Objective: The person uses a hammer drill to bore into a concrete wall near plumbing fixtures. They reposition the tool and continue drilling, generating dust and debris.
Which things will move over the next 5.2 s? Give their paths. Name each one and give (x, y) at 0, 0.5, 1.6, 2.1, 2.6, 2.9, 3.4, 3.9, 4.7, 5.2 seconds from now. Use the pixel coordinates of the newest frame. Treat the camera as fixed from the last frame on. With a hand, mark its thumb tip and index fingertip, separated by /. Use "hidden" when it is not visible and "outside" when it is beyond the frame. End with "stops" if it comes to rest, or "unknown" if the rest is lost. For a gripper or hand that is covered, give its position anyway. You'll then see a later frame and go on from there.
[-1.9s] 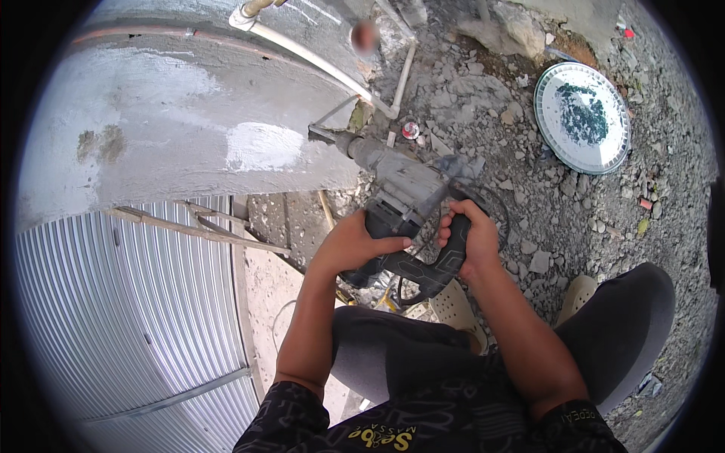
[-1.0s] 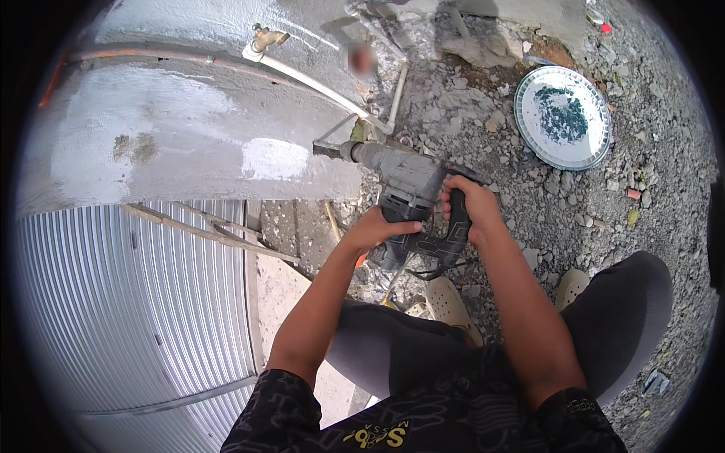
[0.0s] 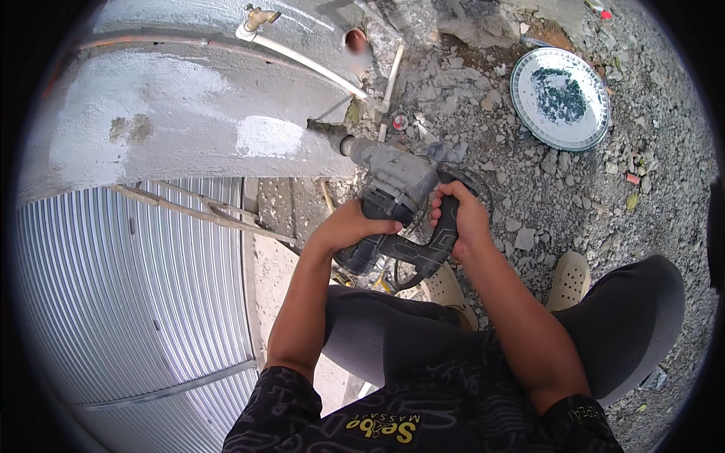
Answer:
gray and black hammer drill: (397, 188) (393, 188) (393, 181) (386, 179) (380, 178) (375, 182) (367, 181) (360, 181) (397, 170) (391, 167)
left hand: (397, 231)/(387, 216) (394, 226)/(383, 213) (396, 224)/(376, 211) (386, 223)/(371, 210) (379, 226)/(369, 215) (373, 231)/(364, 215) (369, 230)/(363, 218) (364, 229)/(360, 216) (403, 218)/(394, 202) (397, 214)/(386, 202)
right hand: (444, 184)/(440, 191) (440, 184)/(435, 192) (439, 181)/(436, 188) (431, 179)/(427, 188) (423, 182)/(417, 188) (417, 189)/(412, 195) (406, 190)/(403, 196) (392, 188)/(390, 197) (446, 169)/(442, 180) (440, 167)/(437, 176)

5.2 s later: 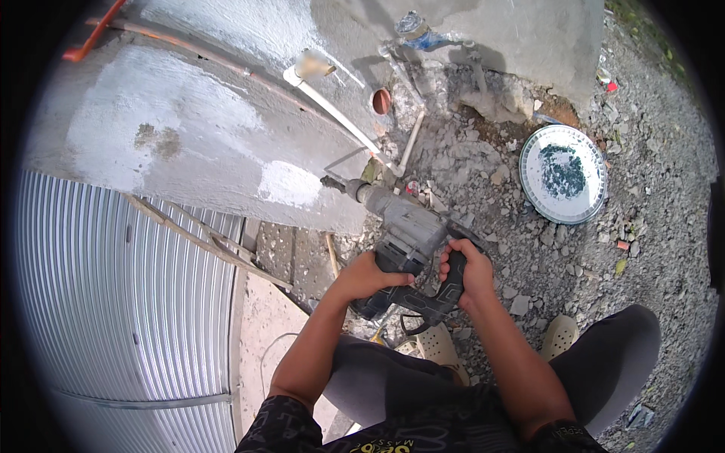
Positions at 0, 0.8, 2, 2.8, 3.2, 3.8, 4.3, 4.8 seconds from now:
gray and black hammer drill: (410, 236) (403, 229) (389, 217) (384, 220) (413, 236) (401, 249) (393, 245) (398, 237)
left hand: (411, 281)/(399, 267) (402, 276)/(392, 263) (399, 264)/(394, 245) (396, 264)/(391, 247) (414, 282)/(401, 270) (401, 296)/(389, 281) (389, 293)/(379, 275) (402, 278)/(387, 264)
right hand: (455, 241)/(451, 249) (444, 235)/(440, 246) (418, 212)/(417, 221) (408, 215)/(408, 223) (458, 235)/(452, 247) (447, 253)/(440, 262) (435, 255)/(428, 264) (435, 242)/(431, 252)

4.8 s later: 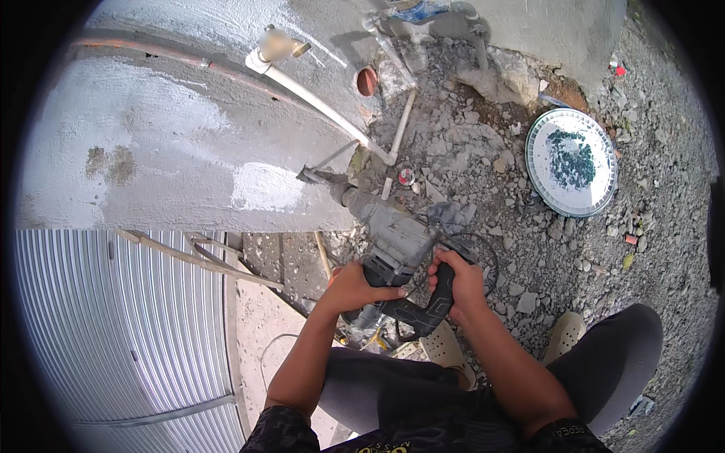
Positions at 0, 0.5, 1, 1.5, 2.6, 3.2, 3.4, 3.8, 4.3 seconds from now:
gray and black hammer drill: (397, 242) (426, 243) (407, 240) (401, 242) (413, 223) (410, 212) (410, 206) (403, 200) (417, 232)
left hand: (404, 290)/(385, 270) (436, 298)/(414, 277) (411, 291)/(396, 273) (405, 297)/(384, 273) (423, 276)/(401, 255) (426, 262)/(411, 247) (425, 259)/(411, 246) (420, 251)/(408, 239) (423, 286)/(405, 266)
right hand: (440, 249)/(435, 259) (483, 243)/(476, 252) (460, 240)/(455, 252) (452, 253)/(445, 261) (466, 225)/(463, 237) (461, 207)/(458, 219) (459, 201)/(456, 213) (449, 187)/(446, 197) (470, 228)/(463, 240)

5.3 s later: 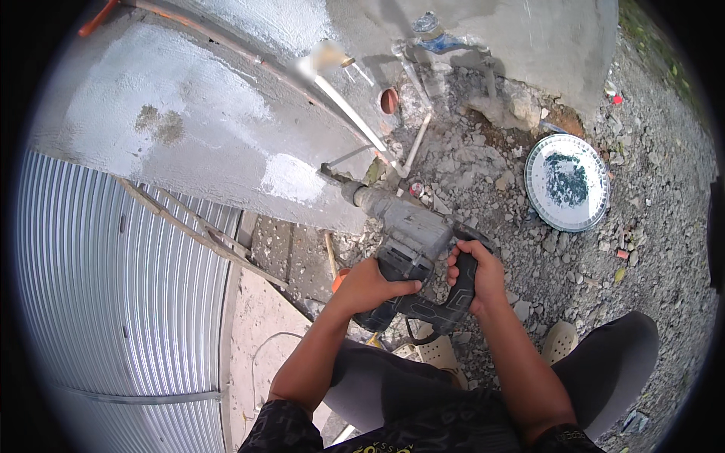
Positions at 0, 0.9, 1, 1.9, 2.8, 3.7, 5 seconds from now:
gray and black hammer drill: (413, 238) (412, 232) (411, 231) (402, 229) (395, 238) (418, 229) (434, 216)
left hand: (418, 287)/(403, 272) (417, 279)/(398, 264) (417, 280)/(396, 264) (406, 278)/(388, 265) (398, 289)/(384, 268) (425, 274)/(405, 258) (447, 246)/(407, 241)
right hand: (463, 240)/(457, 249) (460, 235)/(457, 244) (460, 236)/(457, 246) (449, 232)/(445, 243) (437, 248)/(432, 256) (469, 225)/(463, 235) (467, 210)/(470, 217)

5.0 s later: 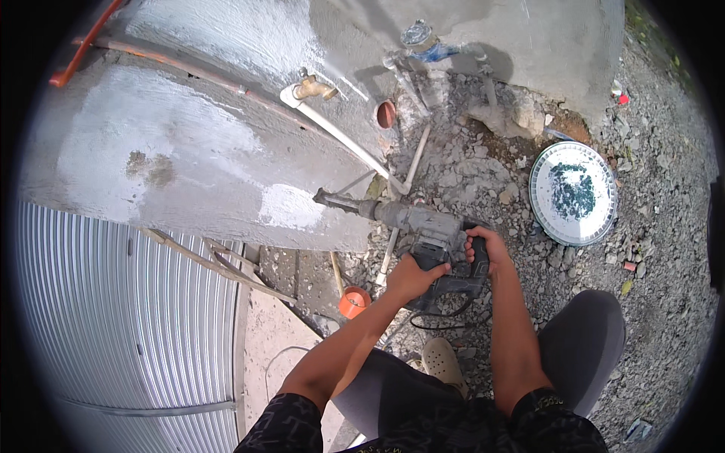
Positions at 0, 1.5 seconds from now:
gray and black hammer drill: (435, 238) (391, 230)
left hand: (448, 270)/(409, 262) (462, 293)/(455, 241)
right hand: (469, 230)/(472, 237) (369, 287)/(366, 260)

